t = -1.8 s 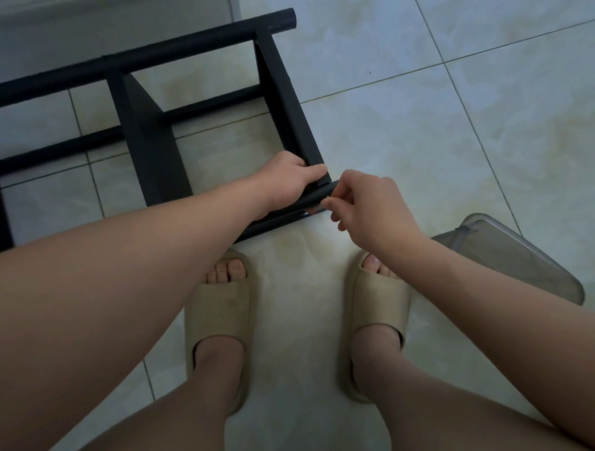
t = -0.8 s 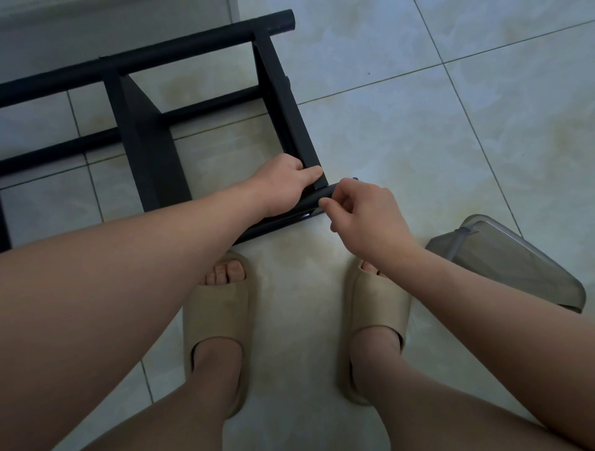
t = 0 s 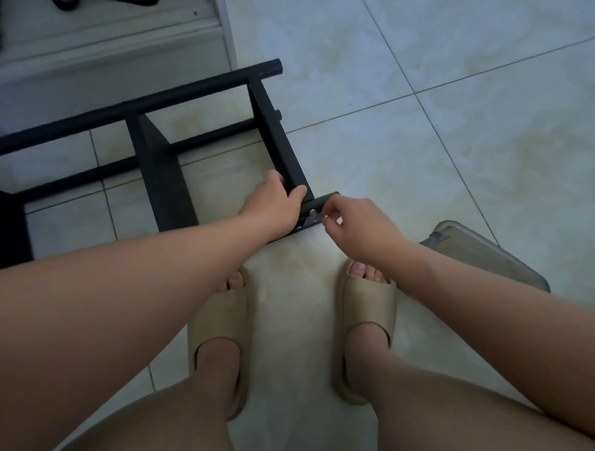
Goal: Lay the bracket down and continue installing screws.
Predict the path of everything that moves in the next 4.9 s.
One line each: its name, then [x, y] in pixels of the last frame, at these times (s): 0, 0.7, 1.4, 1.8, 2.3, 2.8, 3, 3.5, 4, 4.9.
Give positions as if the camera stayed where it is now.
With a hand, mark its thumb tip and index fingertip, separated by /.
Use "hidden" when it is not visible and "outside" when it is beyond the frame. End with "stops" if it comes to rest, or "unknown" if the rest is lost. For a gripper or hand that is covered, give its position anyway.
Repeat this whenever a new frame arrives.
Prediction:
black metal shelf rack: [163, 177] [167, 175] [167, 175] [167, 175] [167, 175] [167, 175] [167, 175] [172, 175] [176, 197] [173, 218]
silver bolt: [313, 214] [313, 214] [313, 214] [313, 214] [313, 214] [313, 214] [313, 214] [312, 213] [310, 238] [307, 286]
small metal nut: hidden hidden hidden hidden [474, 269] [357, 160] [299, 157] hidden hidden hidden
left hand: [303, 185]/[285, 186] [443, 278]/[440, 236] [429, 272]/[415, 268] [431, 274]/[417, 268] [428, 239]/[406, 253] [306, 132]/[325, 174] [271, 119]/[306, 165] [258, 190]/[269, 195] [270, 234]/[285, 239] [289, 246]/[292, 242]
right hand: [327, 215]/[325, 213] [464, 299]/[461, 262] [480, 297]/[473, 288] [482, 293]/[474, 288] [479, 274]/[471, 269] [358, 163]/[361, 161] [306, 158]/[298, 157] [312, 212]/[318, 194] [309, 279]/[330, 272] [302, 285]/[287, 208]

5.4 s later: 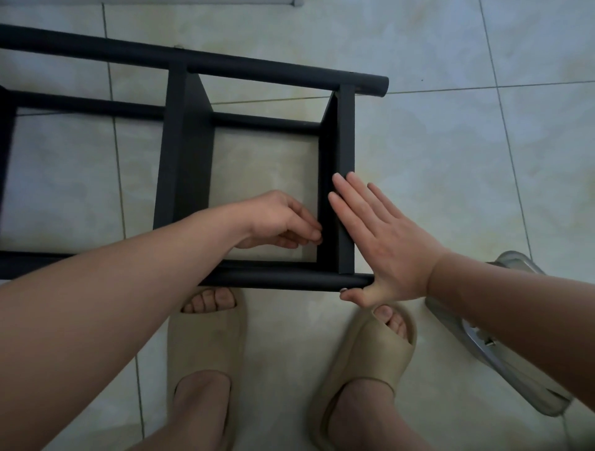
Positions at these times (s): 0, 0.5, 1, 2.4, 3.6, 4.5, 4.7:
left hand: [315, 238]/[320, 234] [329, 255]/[332, 256] [328, 264]/[338, 265] [330, 262]/[335, 269] [330, 264]/[337, 268] [327, 267]/[336, 270] [323, 264]/[332, 263]
right hand: [334, 286]/[336, 190] [335, 286]/[336, 189] [333, 287]/[335, 190] [330, 287]/[330, 191] [330, 288]/[326, 194] [327, 286]/[325, 184] [327, 285]/[323, 185]

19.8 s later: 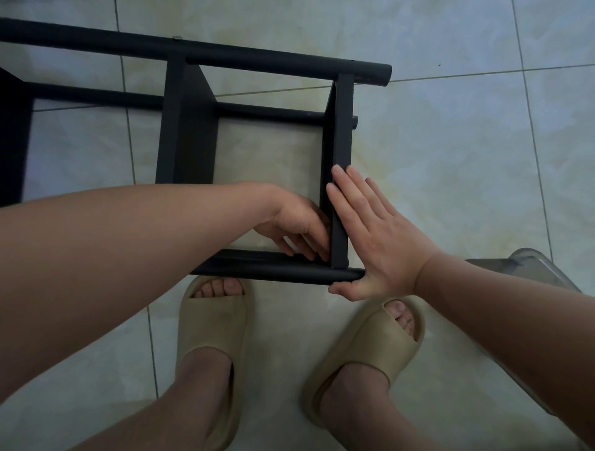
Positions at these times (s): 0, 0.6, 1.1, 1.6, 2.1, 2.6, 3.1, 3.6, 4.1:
black metal shelf rack: [186, 153] [185, 153] [184, 154] [185, 153] [185, 153] [185, 153] [184, 153] [175, 164] [93, 172]
left hand: [329, 254]/[335, 254] [327, 257]/[335, 257] [329, 260]/[338, 261] [329, 256]/[335, 258] [327, 259]/[337, 258] [329, 260]/[337, 260] [323, 253]/[338, 250] [237, 291]/[237, 269] [228, 181]/[232, 163]
right hand: [325, 278]/[334, 182] [325, 278]/[334, 182] [324, 278]/[333, 182] [324, 278]/[333, 182] [324, 278]/[333, 181] [324, 278]/[333, 182] [323, 279]/[332, 183] [319, 283]/[326, 177] [355, 260]/[372, 133]

